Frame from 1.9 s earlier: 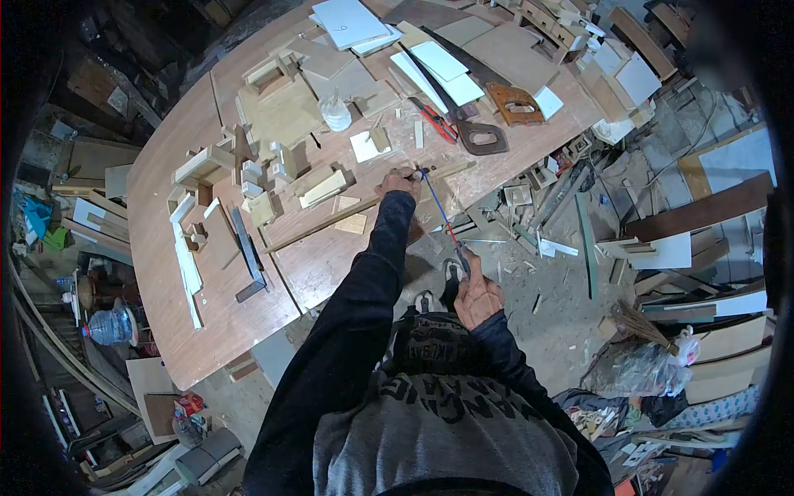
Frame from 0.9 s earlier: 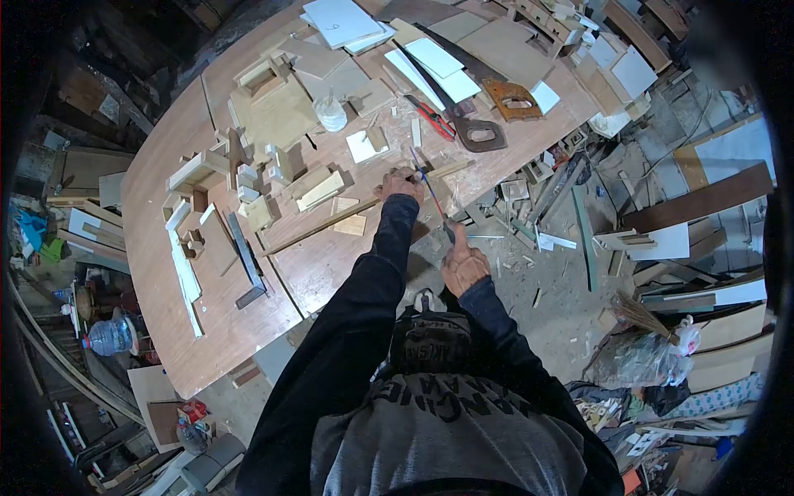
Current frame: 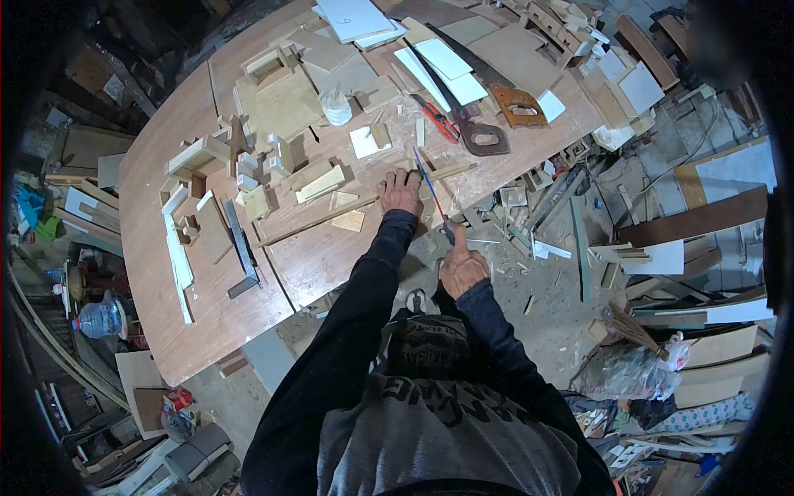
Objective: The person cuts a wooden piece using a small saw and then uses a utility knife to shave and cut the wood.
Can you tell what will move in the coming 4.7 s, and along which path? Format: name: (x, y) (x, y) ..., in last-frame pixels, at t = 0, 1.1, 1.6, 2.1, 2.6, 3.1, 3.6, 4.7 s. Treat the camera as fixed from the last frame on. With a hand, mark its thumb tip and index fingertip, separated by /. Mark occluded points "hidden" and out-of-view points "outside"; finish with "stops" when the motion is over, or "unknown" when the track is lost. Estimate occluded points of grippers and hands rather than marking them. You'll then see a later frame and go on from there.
small hacksaw: (434, 196) (432, 188) (436, 200) (427, 182) (428, 181) (427, 175) (427, 181) (435, 183)
right hand: (449, 260)/(453, 224) (447, 254)/(456, 215) (451, 263)/(455, 232) (437, 242)/(443, 210) (441, 243)/(443, 210) (438, 237)/(445, 202) (440, 242)/(443, 211) (451, 238)/(452, 214)

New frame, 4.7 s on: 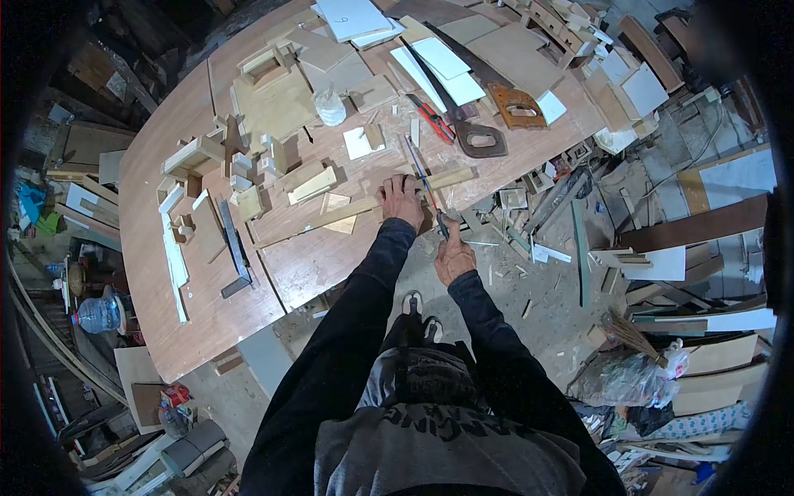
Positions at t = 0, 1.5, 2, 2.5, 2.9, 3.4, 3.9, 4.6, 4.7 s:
small hacksaw: (427, 186) (424, 201) (423, 198) (427, 210) (430, 217) (420, 191) (420, 191) (429, 214) (419, 191)
left hand: (417, 197)/(410, 178) (414, 210)/(407, 192) (415, 216)/(406, 193) stops
right hand: (443, 242)/(444, 218) (435, 254)/(443, 237) (440, 245)/(444, 243) (445, 264)/(448, 258) (446, 273)/(452, 265) (438, 246)/(440, 237) (433, 243)/(439, 242) (444, 260)/(447, 258) (430, 238)/(434, 235)

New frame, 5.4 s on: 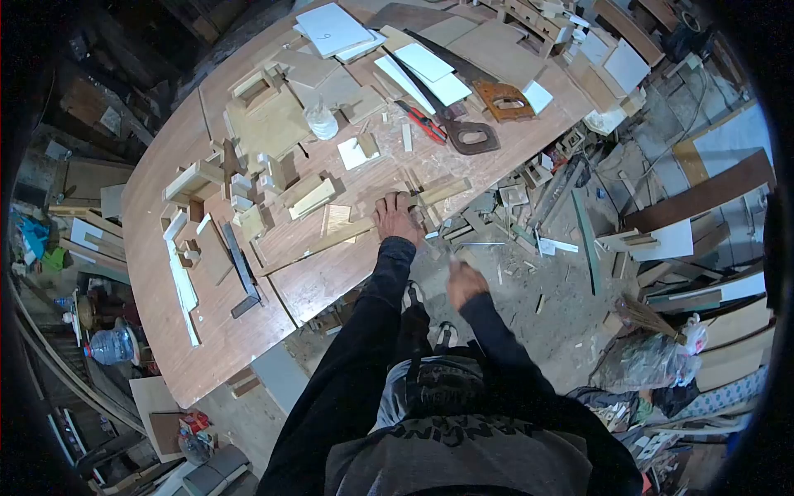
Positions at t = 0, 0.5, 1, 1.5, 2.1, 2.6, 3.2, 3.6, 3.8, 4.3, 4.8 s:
small hacksaw: (429, 219) (417, 199) (423, 205) (430, 221) (421, 205) (415, 195) (431, 229) (431, 234) (415, 197) (432, 227) (433, 232)
right hand: (453, 270)/(455, 260) (436, 249)/(441, 240) (438, 251)/(446, 255) (448, 267)/(456, 276) (438, 251)/(444, 250) (430, 238)/(435, 240) (448, 275)/(456, 265) (450, 286)/(460, 273) (432, 243)/(437, 247) (448, 272)/(452, 277) (451, 279)/(456, 278)

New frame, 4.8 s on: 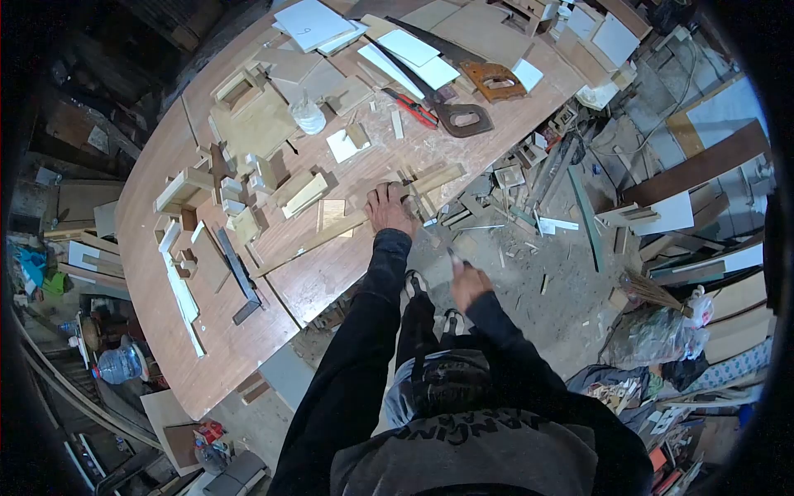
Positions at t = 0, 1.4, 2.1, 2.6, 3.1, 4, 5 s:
small hacksaw: (432, 219) (415, 194) (412, 186) (426, 205) (433, 220) (411, 185) (434, 224)
right hand: (454, 266)/(459, 264) (434, 236)/(440, 241) (434, 235)/(439, 235) (444, 258)/(449, 256) (458, 268)/(460, 271) (426, 231)/(430, 227) (463, 274)/(469, 274)

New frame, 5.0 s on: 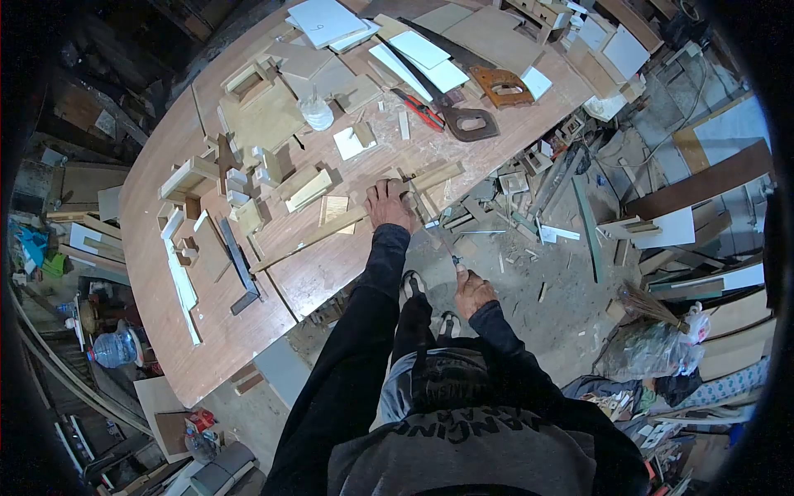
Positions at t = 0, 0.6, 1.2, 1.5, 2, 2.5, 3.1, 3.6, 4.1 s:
small hacksaw: (435, 226) (428, 211) (411, 182) (419, 191) (411, 183) (428, 213) (412, 182) (420, 201) (433, 222)
right hand: (461, 277)/(467, 277) (445, 262)/(450, 257) (429, 225)/(436, 231) (434, 230)/(439, 237) (431, 221)/(436, 232) (448, 258)/(451, 261) (427, 228)/(430, 227) (437, 242)/(443, 249) (449, 266)/(457, 268)

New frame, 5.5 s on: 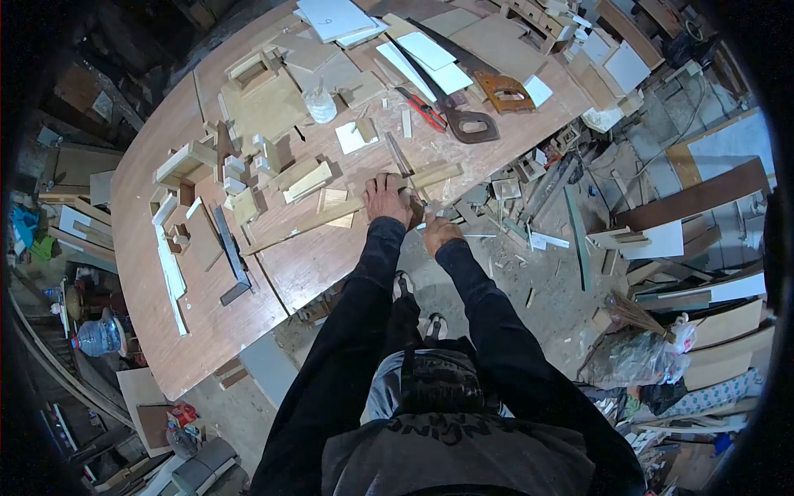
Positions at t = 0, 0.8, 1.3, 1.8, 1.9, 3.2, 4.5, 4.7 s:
small hacksaw: (412, 180) (433, 216) (416, 186) (413, 180) (421, 199) (414, 183) stops
right hand: (424, 214)/(430, 215) (447, 257)/(451, 255) (434, 226)/(438, 228) (429, 232)/(430, 228) (439, 244)/(441, 247) (431, 222)/(435, 227) (435, 231)/(439, 235) (434, 238)/(439, 238)

